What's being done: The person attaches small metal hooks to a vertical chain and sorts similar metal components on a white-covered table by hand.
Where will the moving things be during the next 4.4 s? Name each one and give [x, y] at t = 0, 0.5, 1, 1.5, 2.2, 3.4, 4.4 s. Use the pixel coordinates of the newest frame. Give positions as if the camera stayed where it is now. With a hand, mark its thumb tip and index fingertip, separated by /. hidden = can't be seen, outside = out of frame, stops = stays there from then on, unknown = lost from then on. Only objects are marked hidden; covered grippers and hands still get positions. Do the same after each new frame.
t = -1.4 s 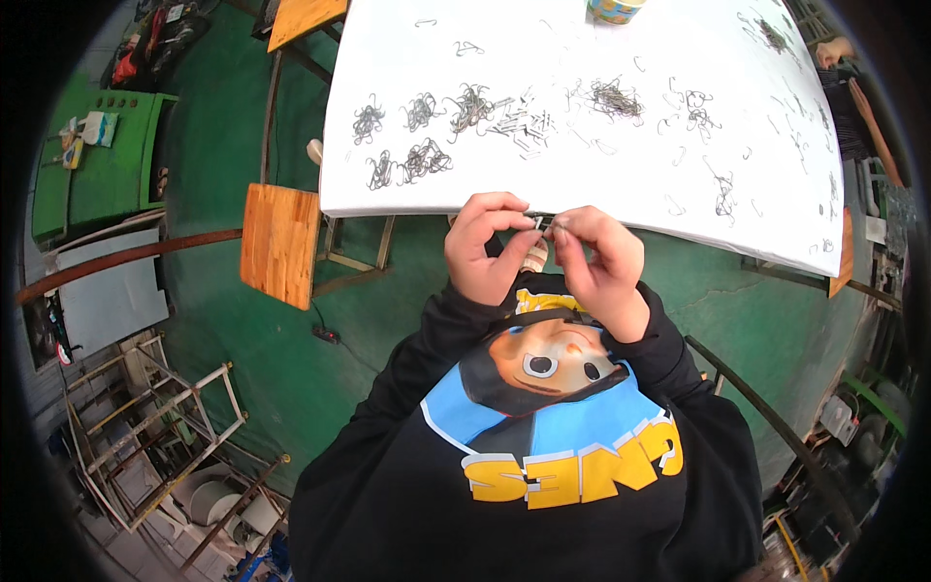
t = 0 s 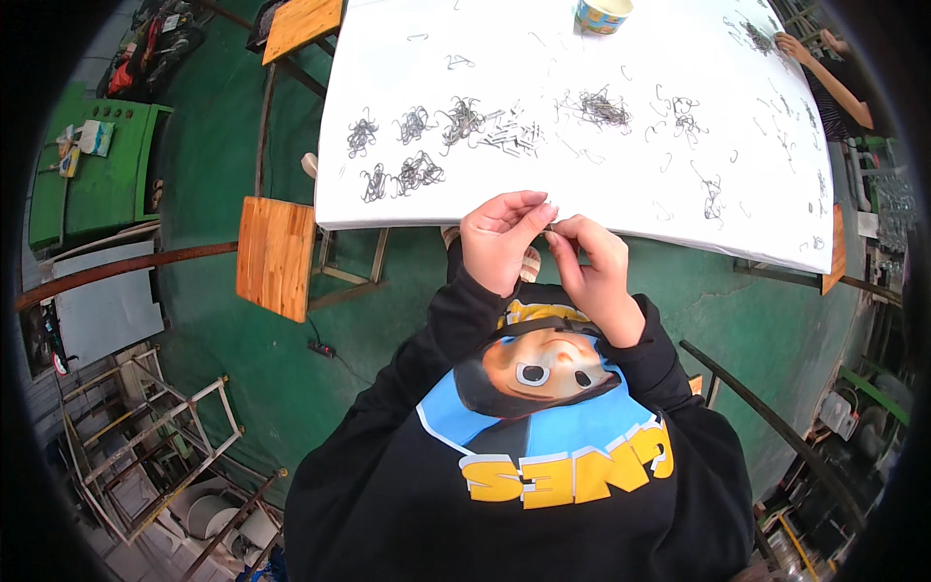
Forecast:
bunch of small metal hooks: [550, 226] [552, 218] [529, 219] [515, 199] [525, 220] [541, 240] [541, 228]
left hand: [544, 211]/[543, 195] [542, 220]/[539, 204] [519, 226]/[515, 213] [503, 205]/[468, 166] [517, 232]/[457, 189] [499, 155]/[494, 157] [540, 238]/[531, 230]
right hand: [552, 238]/[555, 234] [544, 238]/[550, 233] [561, 137]/[562, 125] [544, 197]/[544, 207] [543, 232]/[546, 233] [550, 247]/[556, 247] [592, 146]/[592, 148]

